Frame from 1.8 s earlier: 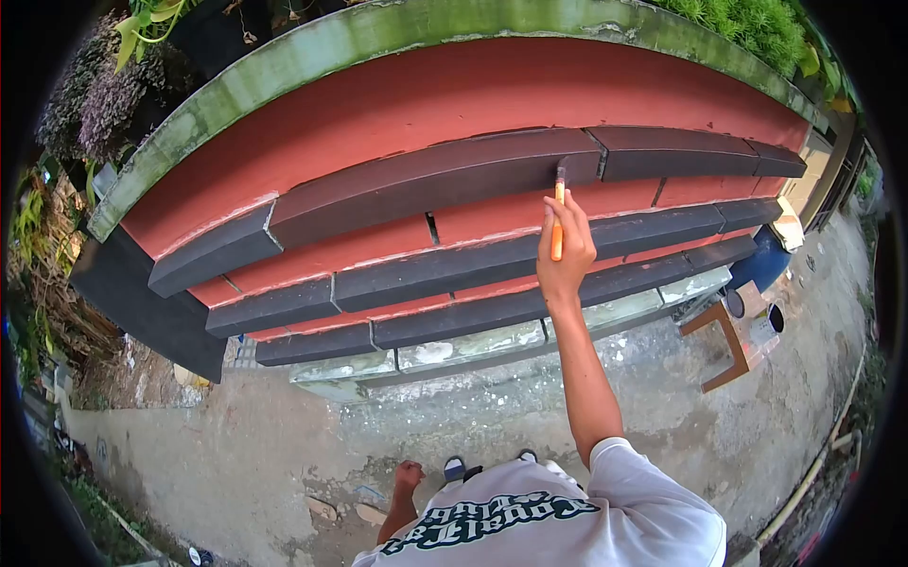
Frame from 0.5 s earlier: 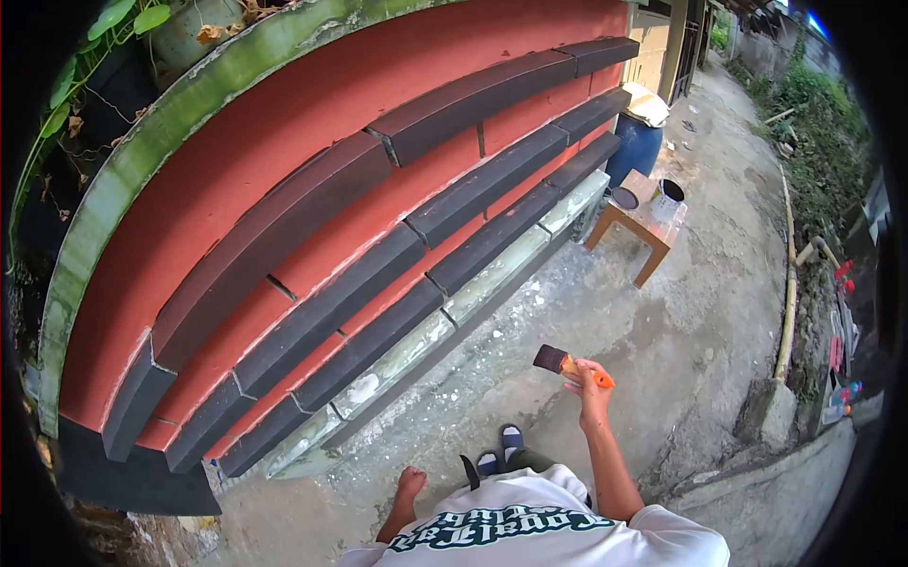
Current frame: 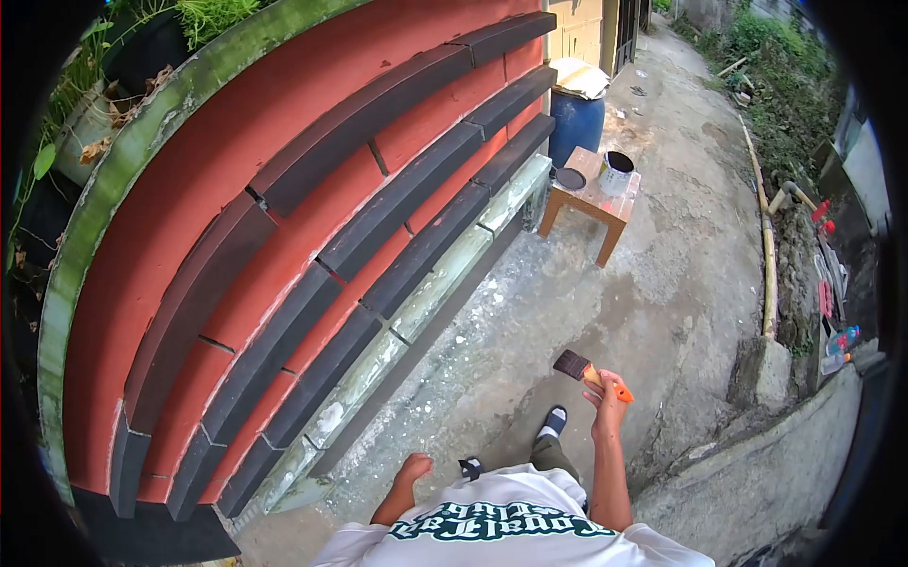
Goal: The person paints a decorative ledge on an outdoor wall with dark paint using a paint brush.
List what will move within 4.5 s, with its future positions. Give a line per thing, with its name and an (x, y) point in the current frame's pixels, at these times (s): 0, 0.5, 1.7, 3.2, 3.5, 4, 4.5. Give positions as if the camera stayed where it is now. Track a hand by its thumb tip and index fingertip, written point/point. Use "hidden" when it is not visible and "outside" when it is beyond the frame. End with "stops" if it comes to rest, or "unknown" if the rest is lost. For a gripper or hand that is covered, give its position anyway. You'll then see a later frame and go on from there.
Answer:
paint brush with orange handle: (592, 376) (684, 294) (686, 167) (617, 157) (625, 152) (639, 160) (650, 128)
left hand: (431, 462)/(432, 466) (529, 387)/(527, 391) (589, 225)/(587, 229) (600, 242)/(600, 246) (596, 236)/(597, 239) (590, 214)/(589, 217) (581, 216)/(580, 222)
right hand: (607, 373)/(602, 371) (697, 290)/(690, 291) (695, 163)/(691, 170) (614, 155)/(617, 158) (624, 147)/(626, 153) (652, 160)/(645, 163) (658, 129)/(651, 129)

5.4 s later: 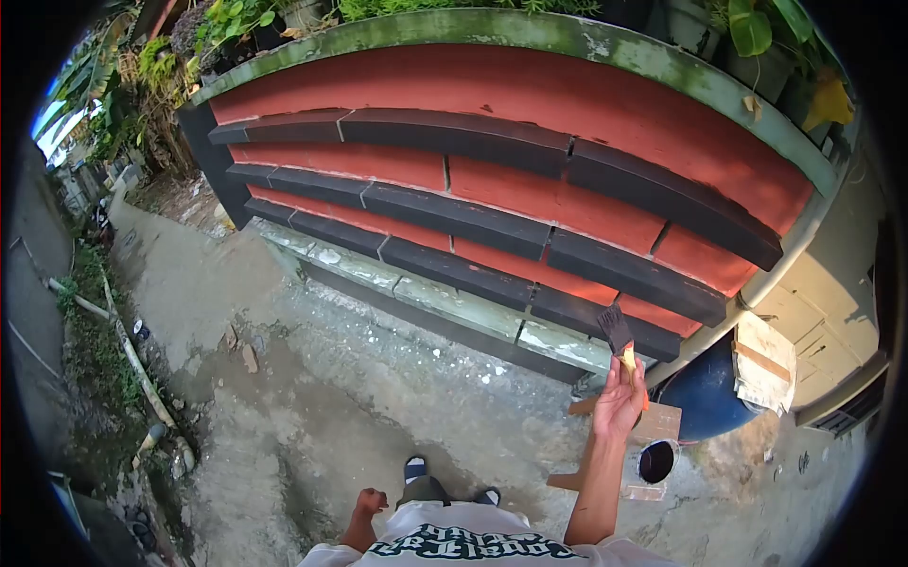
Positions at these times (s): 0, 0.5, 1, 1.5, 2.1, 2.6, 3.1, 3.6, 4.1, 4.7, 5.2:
paint brush with orange handle: (627, 354) (383, 276) (287, 250) (242, 205) (212, 167) (210, 152) (216, 146) (218, 146) (209, 146) stops
left hand: (385, 494)/(384, 496) (330, 515)/(329, 510) (266, 443)/(270, 444) (240, 390)/(240, 392) (211, 367)/(213, 370) (193, 311)/(194, 314) (203, 291)/(205, 295) (210, 276)/(212, 279) (212, 265)/(213, 268) stops
right hand: (639, 373)/(636, 357) (391, 290)/(396, 276) (290, 252)/(295, 244) (243, 205)/(246, 202) (211, 169)/(212, 167) (209, 154)/(210, 150) (214, 149)/(215, 145) (217, 149)/(218, 146) (208, 150)/(208, 145) (213, 148)/(215, 145) (206, 151)/(207, 147)

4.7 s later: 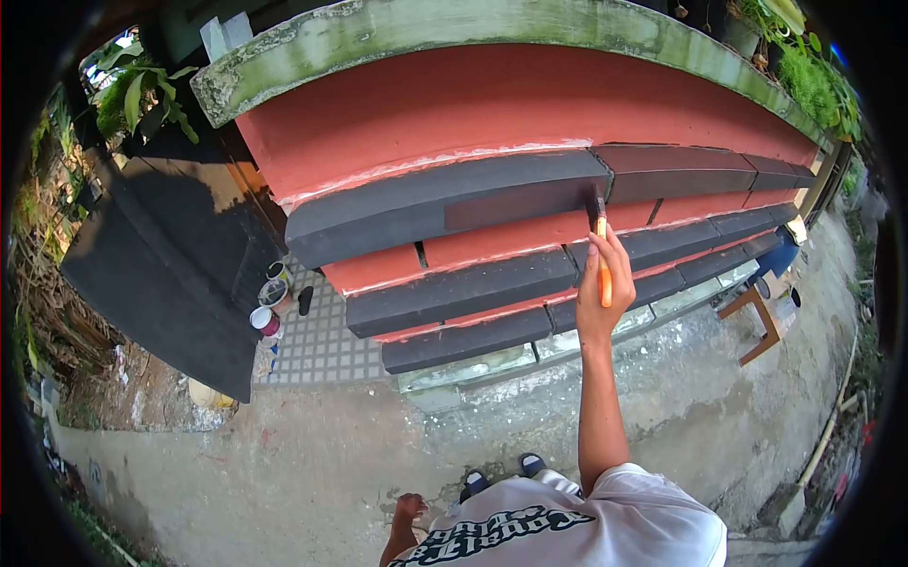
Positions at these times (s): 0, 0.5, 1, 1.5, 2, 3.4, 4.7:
paint brush with orange handle: (602, 244) (494, 262) (575, 249) (632, 247) (554, 258) (533, 275) (422, 286)
left hand: (420, 495)/(423, 497) (428, 492)/(430, 494) (432, 491)/(434, 492) (427, 493)/(430, 495) (430, 497)/(433, 499) (462, 509)/(466, 510) (404, 510)/(407, 512)
right hand: (598, 248)/(595, 234) (495, 275)/(490, 262) (569, 258)/(567, 243) (628, 253)/(627, 240) (553, 270)/(551, 257) (534, 287)/(531, 274) (416, 296)/(412, 283)

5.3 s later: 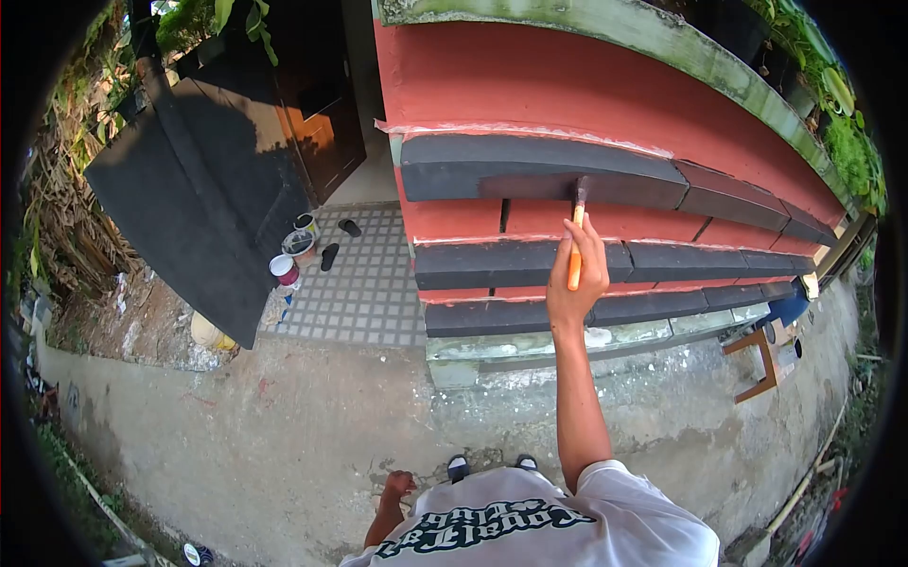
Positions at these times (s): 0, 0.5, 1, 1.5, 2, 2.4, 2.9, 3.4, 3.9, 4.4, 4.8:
paint brush with orange handle: (577, 231) (501, 232) (402, 244) (481, 226) (518, 217) (469, 222) (563, 225) (451, 219) (467, 226) (587, 225) (534, 218)
right hand: (572, 237)/(571, 222) (498, 242)/(494, 228) (402, 262)/(394, 248) (473, 233)/(462, 223) (513, 224)/(505, 213) (461, 232)/(454, 220) (554, 232)/(547, 219) (448, 230)/(442, 219) (459, 239)/(452, 225) (581, 229)/(574, 215) (528, 227)/(523, 213)

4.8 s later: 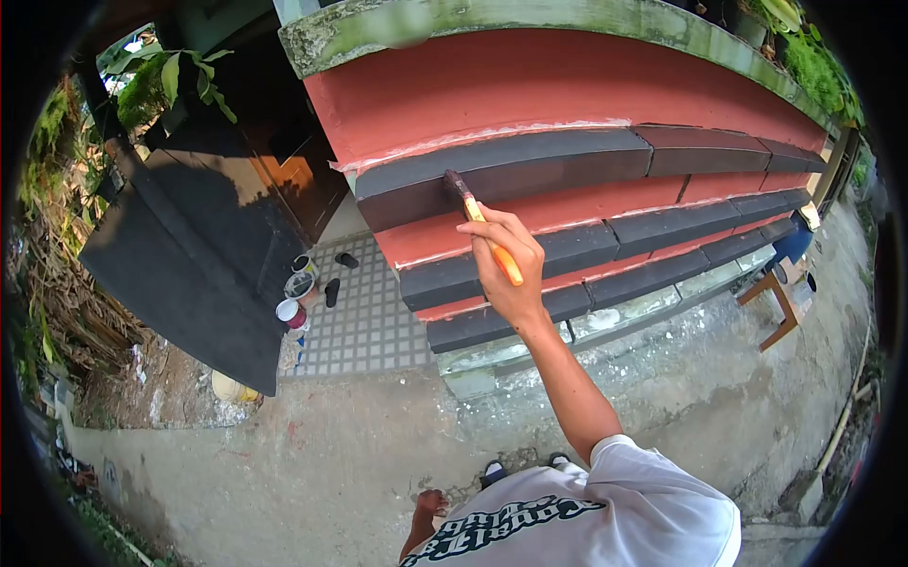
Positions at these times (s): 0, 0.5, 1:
paint brush with orange handle: (482, 225) (593, 192) (671, 194)
left hand: (442, 491)/(444, 493) (467, 482)/(467, 483) (496, 486)/(496, 486)
right hand: (479, 236)/(470, 224) (586, 203)/(584, 191) (666, 199)/(662, 189)

